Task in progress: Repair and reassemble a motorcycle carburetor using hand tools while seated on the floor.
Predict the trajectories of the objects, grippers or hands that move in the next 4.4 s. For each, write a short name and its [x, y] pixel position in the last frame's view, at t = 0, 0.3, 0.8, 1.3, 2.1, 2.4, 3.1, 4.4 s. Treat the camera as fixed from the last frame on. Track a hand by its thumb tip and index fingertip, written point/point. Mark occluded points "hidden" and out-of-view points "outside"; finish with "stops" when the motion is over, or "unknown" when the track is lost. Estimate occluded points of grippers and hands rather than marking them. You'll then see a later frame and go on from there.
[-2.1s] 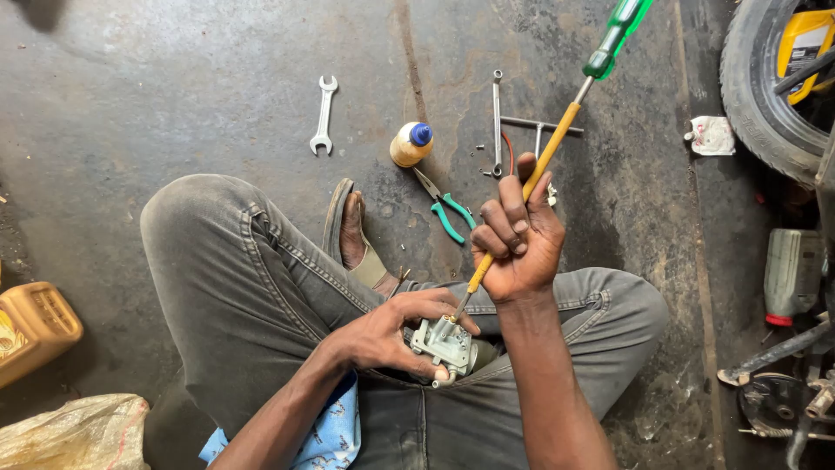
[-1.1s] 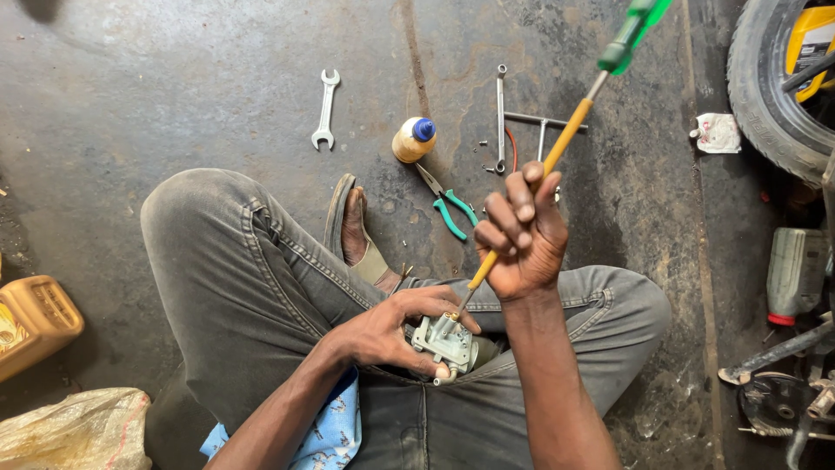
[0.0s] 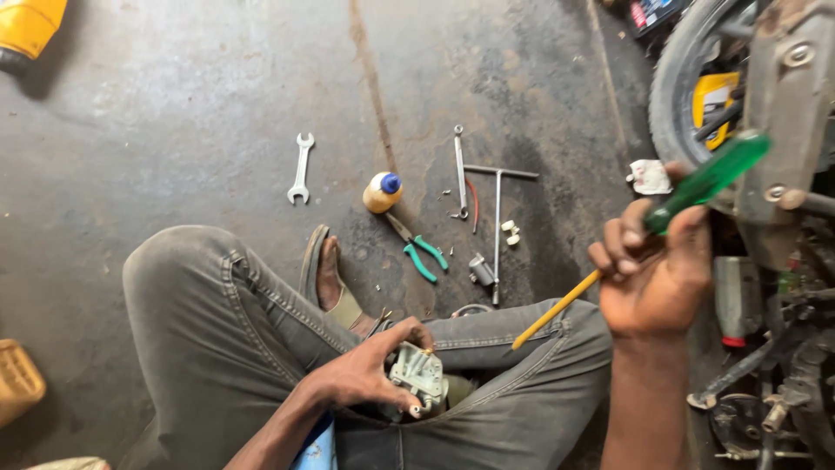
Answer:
long yellow screwdriver with green handle: [613, 265] [628, 265] [588, 242] [555, 235] stops
left hand: [419, 413]/[429, 351] [420, 406]/[441, 347] [419, 422]/[444, 372] [417, 433]/[444, 383] stops
right hand: [709, 214]/[670, 178] [750, 196]/[705, 161] [698, 153]/[661, 130] [651, 160]/[626, 130] [643, 166]/[619, 139] stops

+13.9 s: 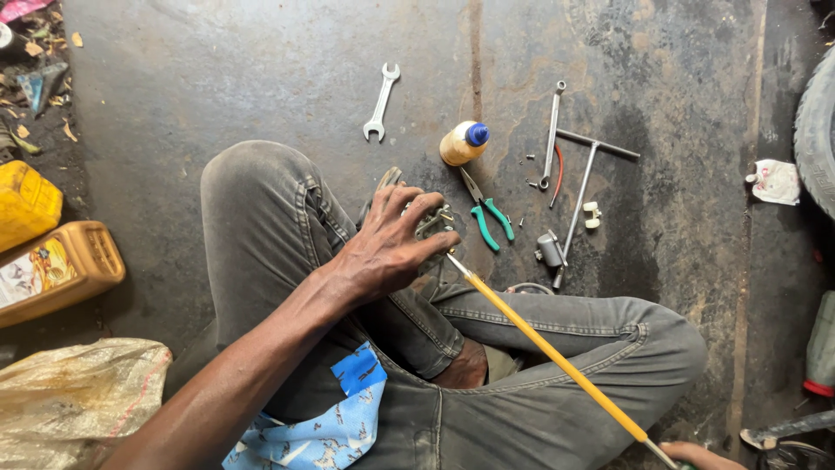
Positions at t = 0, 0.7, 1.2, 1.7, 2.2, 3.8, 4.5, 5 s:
silver carburetor body: [425, 228] [408, 207] [409, 207] [405, 205] [414, 204] [396, 220] [404, 235] [361, 289]
long yellow screwdriver with green handle: [581, 380] [557, 212] [518, 194] stops
left hand: [422, 264]/[454, 238] [428, 225]/[399, 153] [422, 226]/[397, 152] [413, 214]/[413, 166] [411, 198]/[415, 149] [364, 176]/[398, 182] [368, 191]/[416, 194] [313, 219]/[416, 232]
right hand: [794, 452]/[781, 425] [576, 275]/[584, 257] [515, 254]/[530, 234] [458, 244]/[465, 221] [414, 243]/[434, 202] outside [644, 328]/[618, 245] [425, 307]/[431, 256]

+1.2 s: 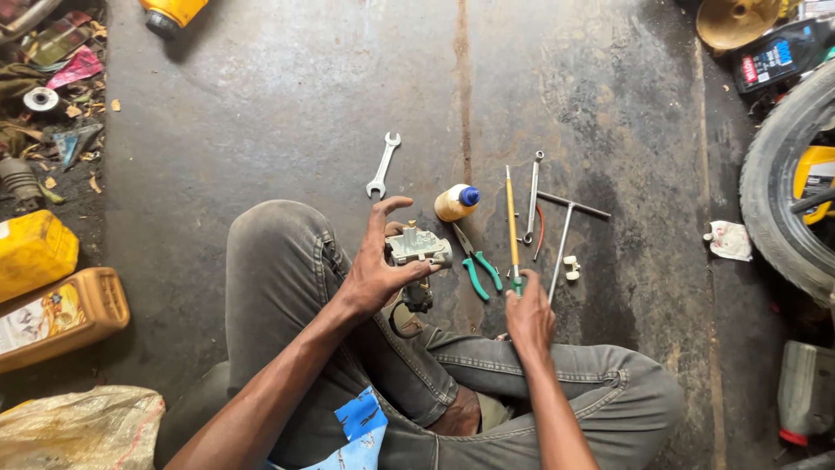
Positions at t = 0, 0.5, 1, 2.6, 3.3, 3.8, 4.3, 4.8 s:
silver carburetor body: [417, 252] [414, 250] [422, 249] [404, 263] [415, 278] [382, 329] [395, 300] [424, 280]
left hand: [430, 269]/[407, 202] [422, 259]/[421, 214] [419, 243]/[422, 199] [375, 223]/[406, 228] [384, 238]/[426, 240] [339, 265]/[434, 276] [374, 245]/[454, 258] [378, 238]/[450, 239]
right hand: [512, 293]/[526, 274] [461, 285]/[466, 263] [422, 285]/[439, 247] outside [640, 361]/[611, 287] [437, 346]/[442, 298] [429, 336]/[437, 295] [432, 329]/[444, 279]

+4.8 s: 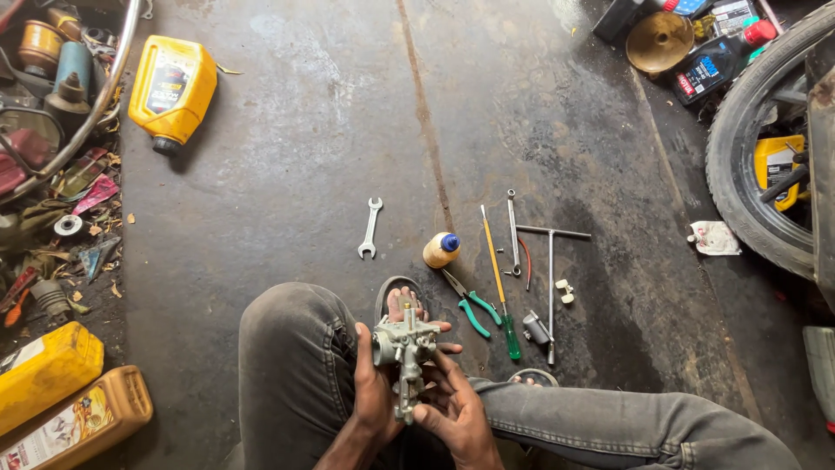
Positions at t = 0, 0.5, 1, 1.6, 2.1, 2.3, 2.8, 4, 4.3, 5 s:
silver carburetor body: [406, 355] [421, 365] [448, 373] [463, 370] [466, 376] [464, 378] [464, 379] [459, 366] stops
left hand: [354, 324]/[424, 311] [380, 349]/[421, 309] [395, 351]/[452, 331] [442, 360]/[448, 331] [449, 369]/[449, 333] [445, 368]/[447, 334] [445, 375]/[441, 346] [437, 369]/[437, 332] [439, 372]/[434, 329] [418, 353]/[428, 326]
right hand: [420, 405]/[429, 348] [419, 431]/[436, 356] [422, 426]/[458, 358] [463, 418]/[465, 371] [468, 420]/[464, 375] [467, 422]/[461, 374] [459, 420]/[457, 367] [465, 394]/[467, 355] stops

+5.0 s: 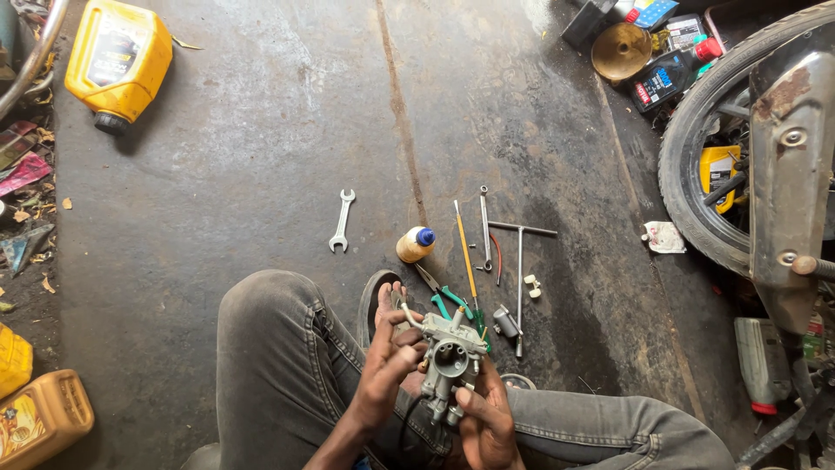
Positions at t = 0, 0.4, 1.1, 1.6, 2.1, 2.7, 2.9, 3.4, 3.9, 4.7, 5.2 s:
silver carburetor body: [447, 362] [444, 369] [447, 360] [446, 352] [425, 334] [378, 341] [376, 337] [376, 331] stops
long yellow screwdriver with green handle: [471, 275] [471, 275] [471, 275] [471, 275] [471, 275] [471, 275] [471, 275] [471, 275] [471, 275] [454, 281] [441, 281]
left hand: [412, 347]/[418, 319] [404, 342]/[457, 366] [360, 323]/[409, 322] [389, 330]/[415, 305] [429, 345]/[405, 299] [354, 327]/[382, 307] [351, 324]/[376, 309] [350, 319]/[376, 305] [352, 316]/[376, 303] [353, 317]/[379, 308] [356, 315]/[380, 309]
right hand: [461, 392]/[458, 343] [471, 400]/[448, 348] [470, 394]/[447, 343] [463, 380]/[453, 336] [415, 367]/[434, 334] [534, 306]/[527, 302] [539, 312]/[540, 310] [497, 328]/[504, 312] [504, 334]/[504, 326] [452, 334]/[462, 330] [483, 319]/[482, 314]

